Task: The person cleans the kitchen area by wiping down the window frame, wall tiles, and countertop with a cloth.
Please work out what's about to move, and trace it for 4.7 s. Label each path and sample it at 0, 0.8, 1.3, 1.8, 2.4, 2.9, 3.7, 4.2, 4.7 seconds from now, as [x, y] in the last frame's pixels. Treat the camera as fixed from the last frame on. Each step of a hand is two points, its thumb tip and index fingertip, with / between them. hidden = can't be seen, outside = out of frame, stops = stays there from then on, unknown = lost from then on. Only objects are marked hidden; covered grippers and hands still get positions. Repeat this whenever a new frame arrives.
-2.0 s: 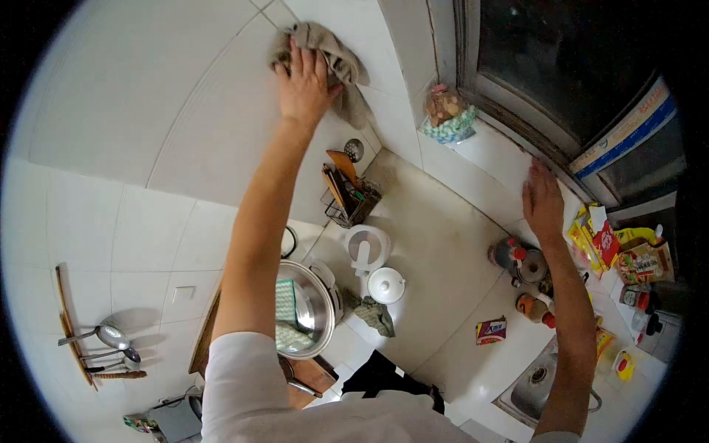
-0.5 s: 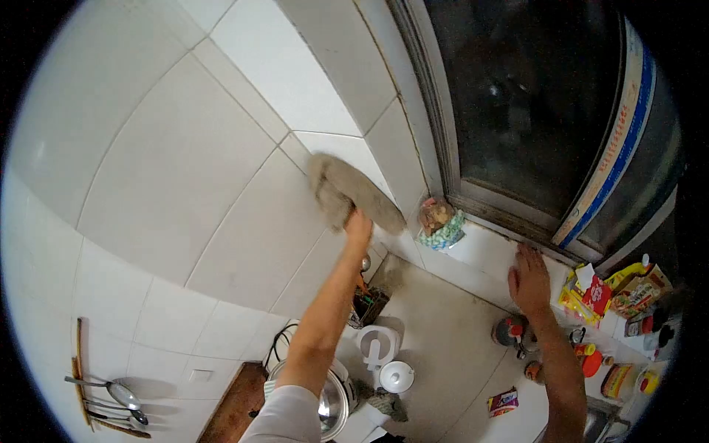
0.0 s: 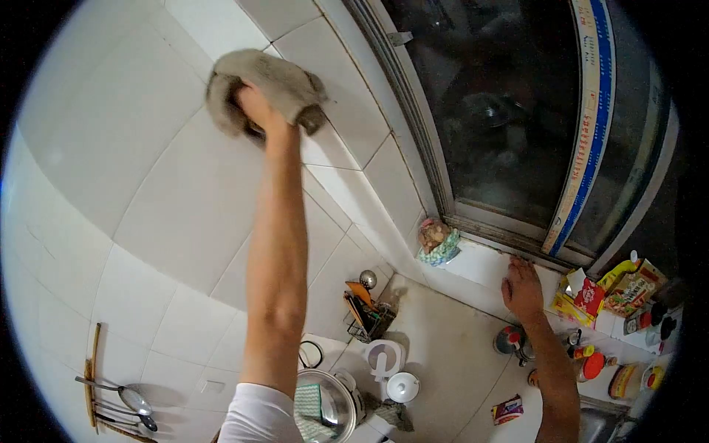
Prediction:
gray-brown cleaning cloth: [269, 89] [351, 147] [392, 131] [465, 133] [482, 112] [523, 218] [478, 209] [532, 232] [470, 177]
left hand: [263, 71]/[271, 76] [381, 148]/[355, 124] [423, 121]/[406, 78] [487, 130]/[481, 104] [457, 88]/[451, 77] [522, 216]/[517, 197] [481, 201]/[450, 185] [523, 224]/[515, 209] [469, 171]/[450, 153]
right hand: [508, 281]/[513, 266] [507, 281]/[512, 263] [509, 280]/[515, 267] [509, 278]/[515, 267] [508, 280]/[514, 268] [508, 280]/[514, 269] [509, 280]/[514, 269] [486, 278]/[489, 265] [490, 273]/[494, 264]

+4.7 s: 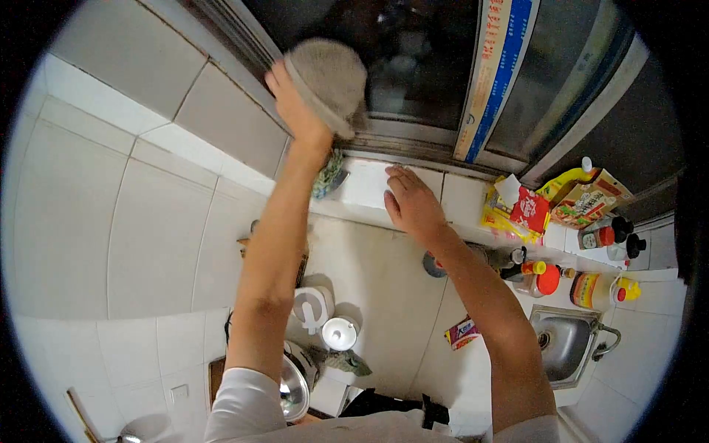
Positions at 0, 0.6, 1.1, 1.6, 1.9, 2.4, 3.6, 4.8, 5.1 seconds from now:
gray-brown cleaning cloth: [327, 82] [356, 132] [359, 133] [396, 137] [359, 134] [375, 135] [365, 131] [379, 132] [377, 134]
left hand: [325, 74]/[291, 59] [343, 117]/[315, 105] [370, 138]/[348, 122] [392, 136]/[368, 115] [348, 143]/[326, 130] [366, 147]/[358, 143] [374, 153]/[354, 132] [398, 152]/[352, 134] [389, 148]/[348, 133]
right hand: [389, 194]/[393, 182] [391, 196]/[394, 184] [392, 197]/[395, 184] [388, 201]/[391, 187] [388, 197]/[392, 185] [387, 201]/[390, 186] [417, 381]/[414, 374] [459, 379]/[456, 377] [462, 379]/[458, 379]

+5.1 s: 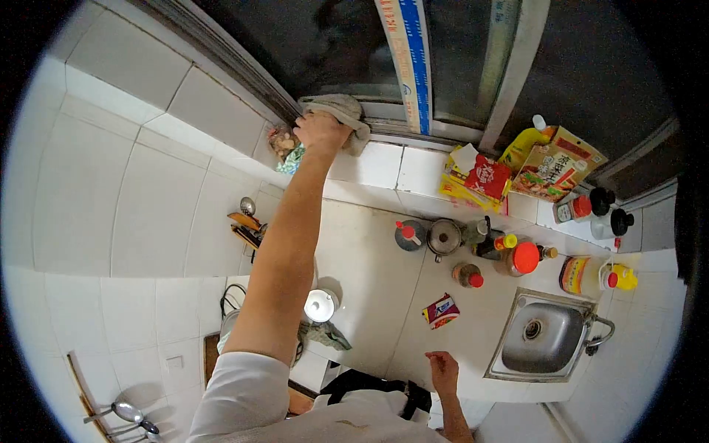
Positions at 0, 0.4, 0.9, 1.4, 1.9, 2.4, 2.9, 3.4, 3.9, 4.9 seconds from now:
gray-brown cleaning cloth: [341, 115] [354, 119] [342, 213] [384, 310] [362, 323] [344, 303] [342, 298] [351, 300] [348, 302] [335, 219]
left hand: [352, 127]/[316, 116] [359, 134]/[340, 120] [351, 222]/[346, 208] [371, 330]/[367, 307] [331, 300]/[348, 299] [317, 296]/[322, 280] [324, 286]/[324, 277] [321, 295]/[328, 303] [313, 300]/[319, 296] [287, 195]/[289, 182]
right hand: [434, 357]/[431, 356] [423, 359]/[421, 358] [426, 315]/[428, 303] [387, 309]/[397, 294] [374, 338]/[380, 316] [373, 327]/[387, 304] [364, 311]/[369, 300] [358, 311]/[363, 307] [360, 316]/[363, 308] [351, 183]/[357, 176]

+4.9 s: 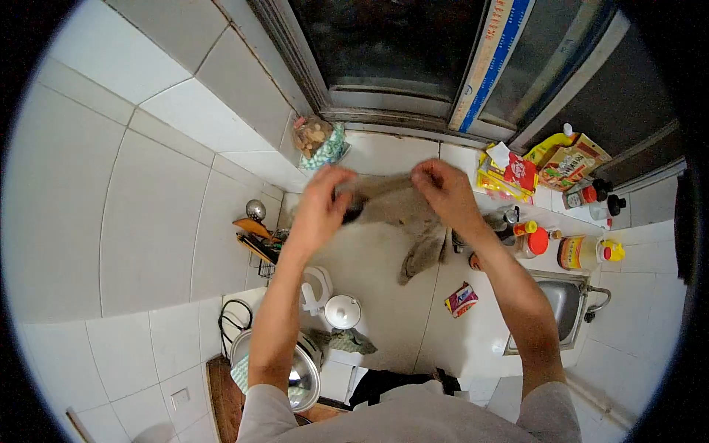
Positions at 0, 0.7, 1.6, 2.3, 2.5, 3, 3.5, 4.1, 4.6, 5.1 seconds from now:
gray-brown cleaning cloth: [404, 216] [397, 177] [415, 177] [411, 172] [408, 172] [394, 165] [398, 165] [400, 170] [414, 177] [413, 179]
left hand: [348, 192]/[351, 176] [341, 115]/[334, 114] [371, 122]/[361, 124] [360, 124]/[358, 121] [363, 124]/[360, 123] [336, 110]/[333, 107] [336, 114]/[330, 113] [349, 122]/[341, 116] [389, 136]/[383, 132] [387, 131]/[382, 124]
right hand: [416, 178]/[418, 171] [387, 122]/[383, 115] [431, 135]/[433, 128] [426, 106]/[436, 108] [423, 140]/[431, 140] [398, 104]/[398, 116] [396, 112]/[397, 115] [405, 110]/[408, 116] [429, 120]/[431, 120] [432, 136]/[436, 135]

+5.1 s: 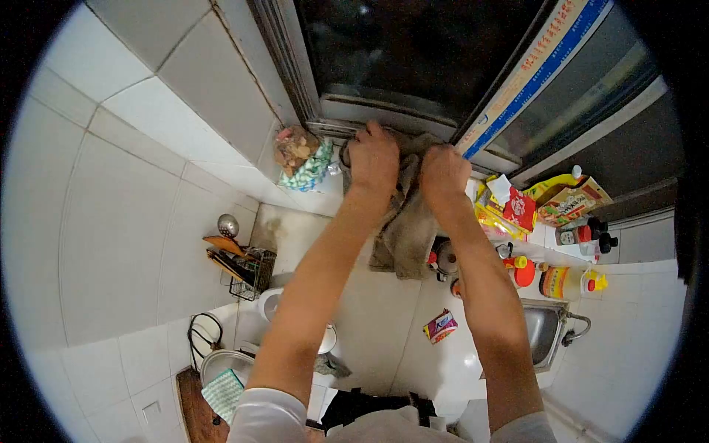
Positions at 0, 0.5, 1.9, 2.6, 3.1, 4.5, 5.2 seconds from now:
gray-brown cleaning cloth: [404, 208] [389, 216] [389, 287] [380, 276] [359, 259] [370, 287] [375, 305]
left hand: [381, 152]/[376, 143] [372, 143]/[371, 136] [369, 311]/[365, 296] [349, 179]/[352, 169] [351, 344]/[353, 337] [262, 322]/[256, 319] [242, 292]/[248, 293]
right hand: [431, 162]/[434, 161] [383, 152]/[392, 152] [387, 319]/[402, 290] [375, 305]/[381, 286] [354, 272]/[360, 255] [372, 301]/[371, 284] [377, 321]/[375, 304]

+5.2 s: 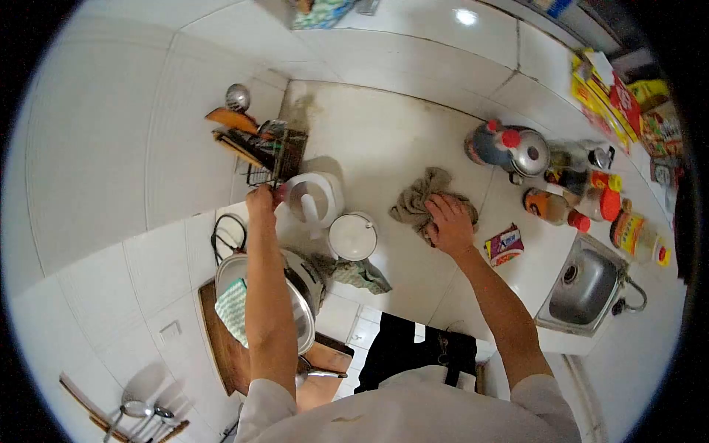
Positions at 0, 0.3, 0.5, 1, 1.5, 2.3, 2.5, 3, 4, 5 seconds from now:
gray-brown cleaning cloth: [430, 204] [430, 205] [430, 202] [424, 203] [425, 207] [341, 179] [299, 107] [299, 122] [312, 142] [317, 141]
wire utensil rack with utensils: [271, 152] [276, 146] [295, 130] [400, 123] [411, 122] stops
white lidded enamel cup: [352, 237] [352, 237] [352, 237] [352, 237] [352, 237] [352, 237] [352, 237] [352, 237] [354, 235] [404, 253]
left hand: [264, 183]/[272, 185] [262, 179]/[270, 181] [271, 161]/[280, 162] [363, 139]/[360, 147] [359, 163]/[325, 140] [325, 212]/[297, 185] [329, 215]/[295, 185] [326, 216]/[293, 189] [374, 255]/[334, 223] [308, 205]/[265, 217]
right hand: [430, 225]/[430, 201] [430, 225]/[429, 201] [431, 224]/[429, 200] [428, 223]/[428, 201] [430, 222]/[428, 200] [334, 168]/[324, 148] [302, 126]/[303, 99] [283, 161]/[273, 152] [324, 148]/[320, 128] [338, 157]/[331, 136]

